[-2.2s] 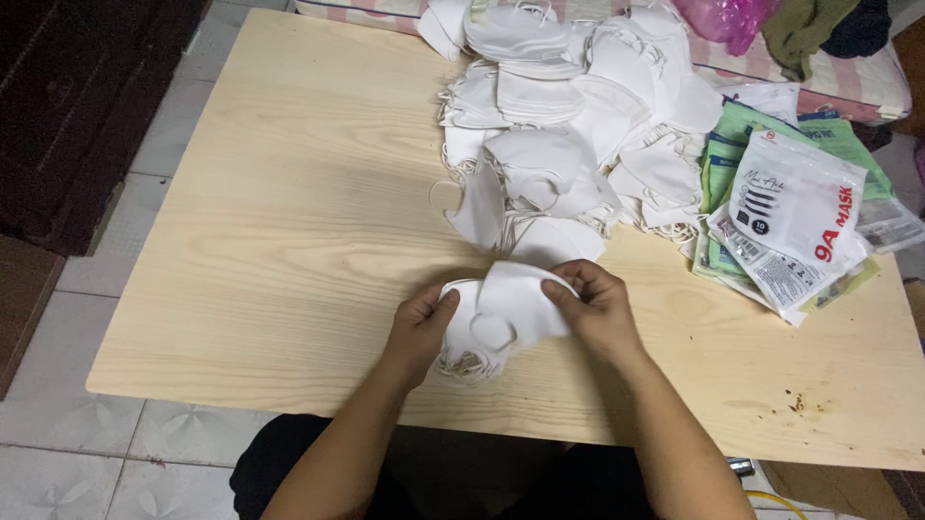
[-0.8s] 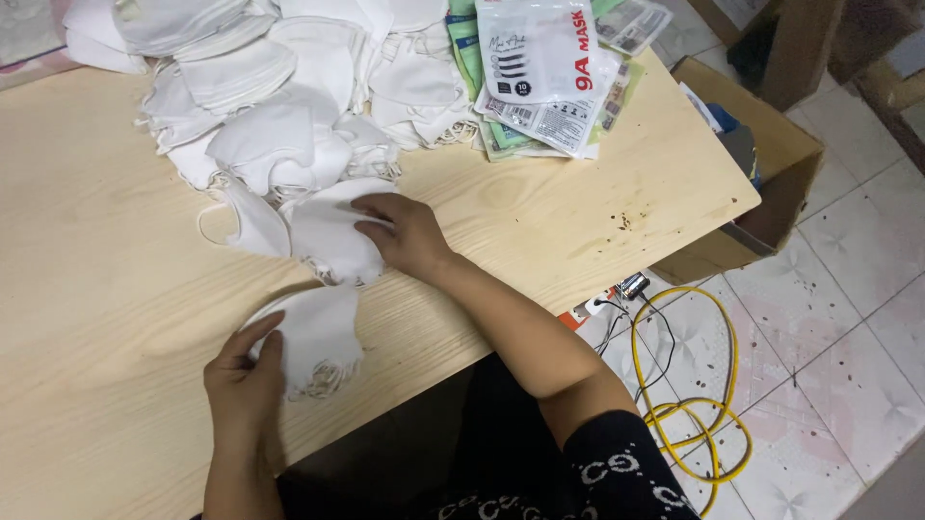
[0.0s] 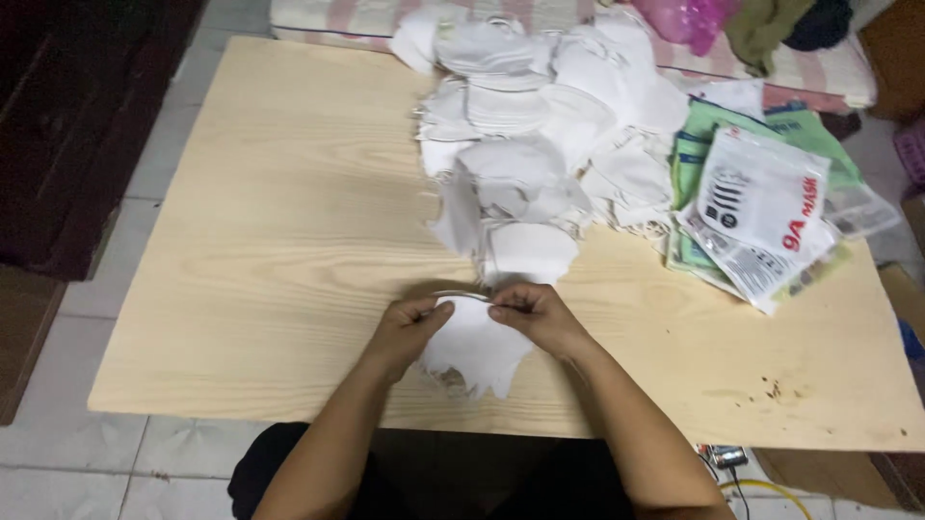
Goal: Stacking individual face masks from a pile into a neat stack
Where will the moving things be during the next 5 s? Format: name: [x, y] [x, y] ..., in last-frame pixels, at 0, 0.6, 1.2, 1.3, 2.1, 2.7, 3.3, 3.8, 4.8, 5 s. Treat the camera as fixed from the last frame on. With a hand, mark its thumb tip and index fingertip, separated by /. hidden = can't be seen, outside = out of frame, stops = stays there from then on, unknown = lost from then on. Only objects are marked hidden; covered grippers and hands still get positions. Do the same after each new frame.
stack of white face masks: [470, 347] [473, 337] [488, 347] [487, 345] [484, 336] [487, 334] [479, 335] [487, 336] stops
white face mask: [530, 251] [538, 319] [493, 341] [492, 340] hidden hidden hidden hidden hidden hidden
white face mask: hidden [548, 264] [548, 264] [548, 264] [494, 323] [490, 327] [480, 327] hidden hidden hidden
white face mask: hidden hidden hidden hidden [550, 263] [550, 263] [550, 306] [494, 330] [492, 330] hidden
white face mask: hidden hidden hidden hidden hidden hidden hidden [550, 262] [564, 287] [508, 320]
left hand: [454, 308]/[457, 306] [456, 291]/[471, 300] [473, 307]/[478, 302] [470, 307]/[475, 296] [461, 295]/[474, 282] [465, 304]/[471, 288] [458, 300]/[469, 291] [467, 298]/[477, 289] [464, 302]/[472, 293] [457, 288]/[470, 287]
right hand: [490, 315]/[492, 305] [560, 289]/[563, 283] [549, 276]/[586, 236] [549, 276]/[585, 238] [520, 301]/[523, 298] [567, 273]/[587, 250] [568, 285]/[569, 280] [517, 306]/[522, 302] [606, 274]/[608, 272] [544, 298]/[547, 291]

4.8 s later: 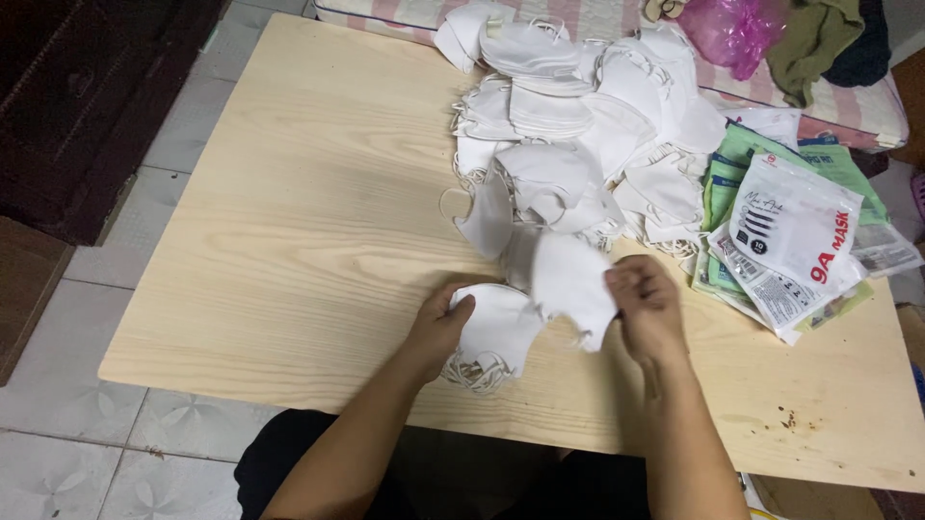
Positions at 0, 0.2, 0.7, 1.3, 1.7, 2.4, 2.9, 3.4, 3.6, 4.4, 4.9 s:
white face mask: [572, 285] [514, 317] [506, 329] [503, 328] [494, 330] hidden hidden hidden hidden hidden hidden
white face mask: hidden [554, 260] [554, 260] [558, 270] [562, 292] [502, 327] [499, 341] [502, 343] [500, 342] [516, 342] [516, 343]
left hand: [469, 297]/[478, 289] [462, 283]/[475, 282] [474, 304]/[477, 290] [472, 303]/[477, 290] [472, 303]/[476, 292] [467, 285]/[482, 290] [467, 292]/[480, 287] [471, 296]/[478, 281] [472, 298]/[477, 280] [486, 314]/[498, 293] [481, 317]/[498, 312]
right hand: [615, 272]/[617, 270] [550, 295]/[554, 288] [567, 281]/[593, 253] [603, 273]/[606, 269] [602, 279]/[611, 263] [518, 321]/[524, 291] [516, 330]/[526, 308] [508, 332]/[514, 303] [512, 329]/[516, 305] [558, 279]/[568, 257] [578, 276]/[582, 267]

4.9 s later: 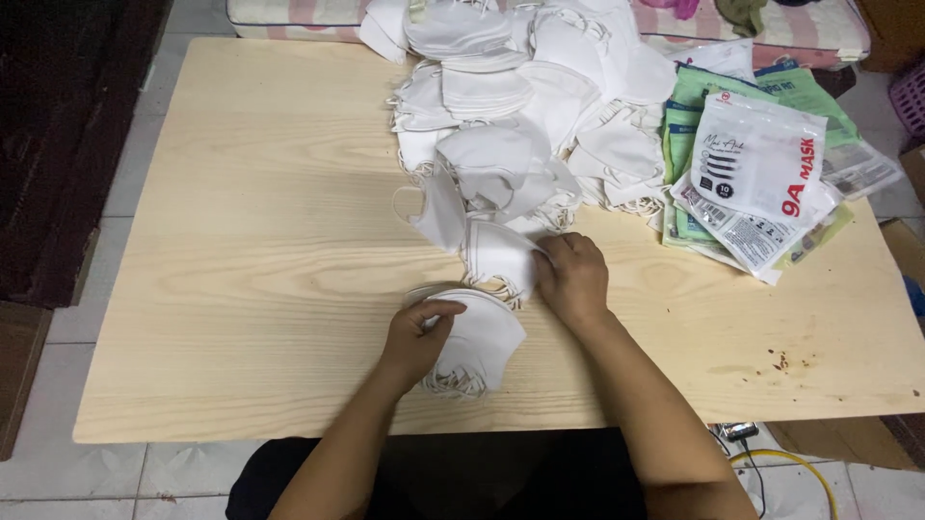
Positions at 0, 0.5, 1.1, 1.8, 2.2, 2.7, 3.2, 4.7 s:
white face mask: [504, 256] [525, 277] [472, 332] [463, 339] [483, 343] [470, 321] [474, 330] hidden
white face mask: hidden hidden [504, 243] [504, 243] [504, 243] [504, 243] [510, 249] [468, 324]
left hand: [446, 313]/[462, 305] [447, 298]/[459, 299] [444, 289]/[463, 295] [438, 279]/[458, 295] [450, 305]/[471, 311] [426, 293]/[445, 296] [437, 298]/[453, 297] [429, 297]/[444, 289]
right hand: [539, 254]/[541, 245] [568, 251]/[568, 241] [477, 316]/[472, 291] [464, 317]/[456, 311] [485, 319]/[483, 303] [515, 263]/[523, 250] [546, 250]/[551, 239] [559, 288]/[553, 273]

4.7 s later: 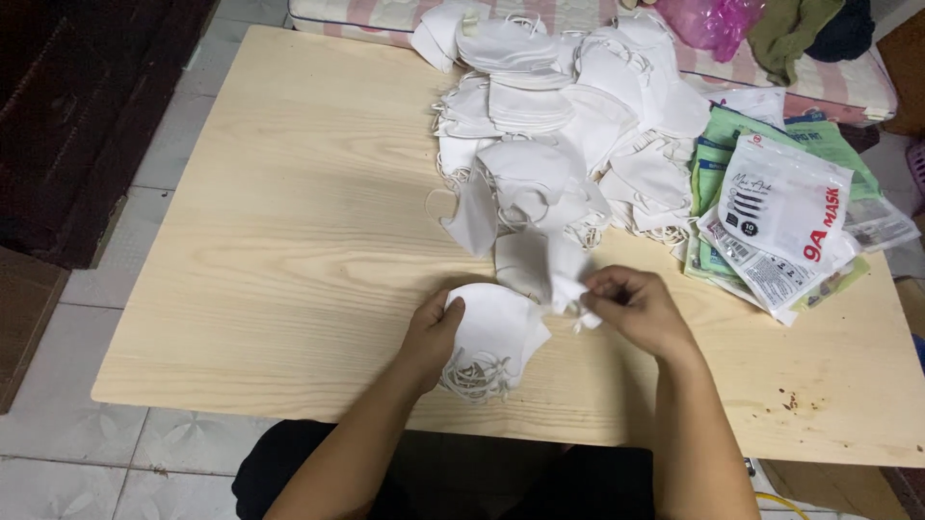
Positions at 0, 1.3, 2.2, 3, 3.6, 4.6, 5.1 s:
stack of white face masks: [491, 338] [499, 340] [508, 339] [553, 254] stops
white face mask: [565, 274] [498, 330] hidden hidden hidden hidden hidden
white face mask: [520, 261] [539, 284] [425, 279] [465, 297] [456, 301] hidden hidden
white face mask: hidden hidden hidden [538, 290] [510, 328] [496, 350] [509, 351]
left hand: [457, 299]/[471, 294] [472, 295]/[485, 307] [392, 262]/[395, 259] [433, 281]/[447, 269] [441, 283]/[460, 276] [470, 300]/[488, 310] [481, 306]/[502, 316]
right hand: [586, 305]/[582, 290] [559, 316]/[554, 295] [501, 336]/[501, 279] [553, 288]/[564, 269] [531, 302]/[534, 285] [492, 325]/[488, 298] [511, 318]/[513, 309]

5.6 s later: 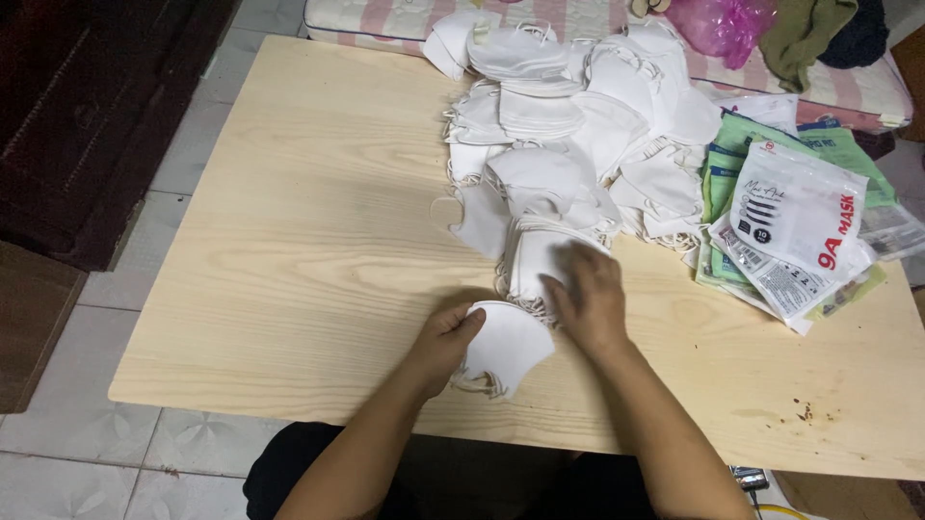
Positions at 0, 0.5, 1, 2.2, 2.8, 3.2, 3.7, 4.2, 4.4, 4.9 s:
white face mask: [506, 345] [494, 337] [485, 329] hidden hidden hidden hidden hidden hidden hidden
white face mask: [552, 264] [552, 264] [556, 283] [489, 329] [472, 315] hidden hidden hidden hidden hidden
white face mask: hidden hidden hidden [552, 274] [571, 298] [496, 333] [498, 331] [479, 328] hidden hidden
white face mask: hidden hidden hidden hidden hidden [566, 276] [566, 276] [548, 340] [513, 350] [503, 341]
left hand: [486, 309]/[499, 315] [473, 305]/[485, 307] [461, 296]/[475, 295] [466, 298]/[474, 292] [444, 286]/[455, 274] [462, 289]/[478, 285] [471, 300]/[482, 293] [468, 301]/[478, 288] [477, 305]/[489, 296] [482, 314]/[492, 298]
right hand: [541, 277]/[557, 252] [551, 283]/[580, 235] [586, 273]/[595, 266] [574, 269]/[580, 260] [601, 273]/[596, 268] [518, 306]/[514, 307] [562, 282]/[585, 253] [549, 326]/[552, 311] [512, 336]/[516, 328] [548, 274]/[565, 256]

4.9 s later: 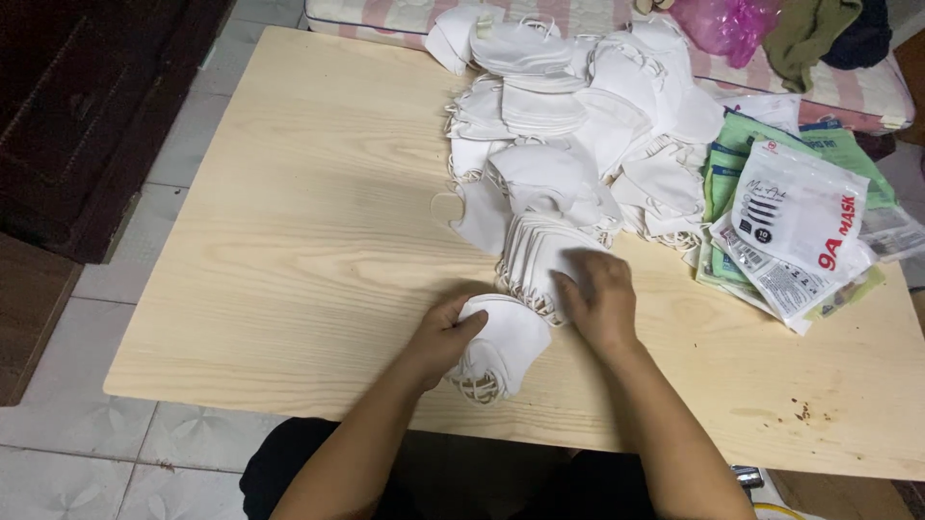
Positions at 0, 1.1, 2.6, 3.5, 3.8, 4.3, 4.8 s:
white face mask: [561, 267] [525, 334] [511, 337] [483, 331] hidden hidden hidden
white face mask: hidden [562, 261] [562, 261] [551, 311] [515, 324] [507, 341] [512, 347]
left hand: [485, 312]/[495, 296] [471, 294]/[481, 286] [483, 311]/[505, 296] [469, 289]/[481, 292] [472, 280]/[489, 297] [485, 306]/[496, 314] [488, 309]/[501, 315]
right hand: [551, 273]/[568, 254] [540, 308]/[546, 290] [564, 281]/[589, 243] [568, 288]/[572, 264] [527, 300]/[529, 281] [504, 319]/[504, 298] [516, 321]/[525, 313]

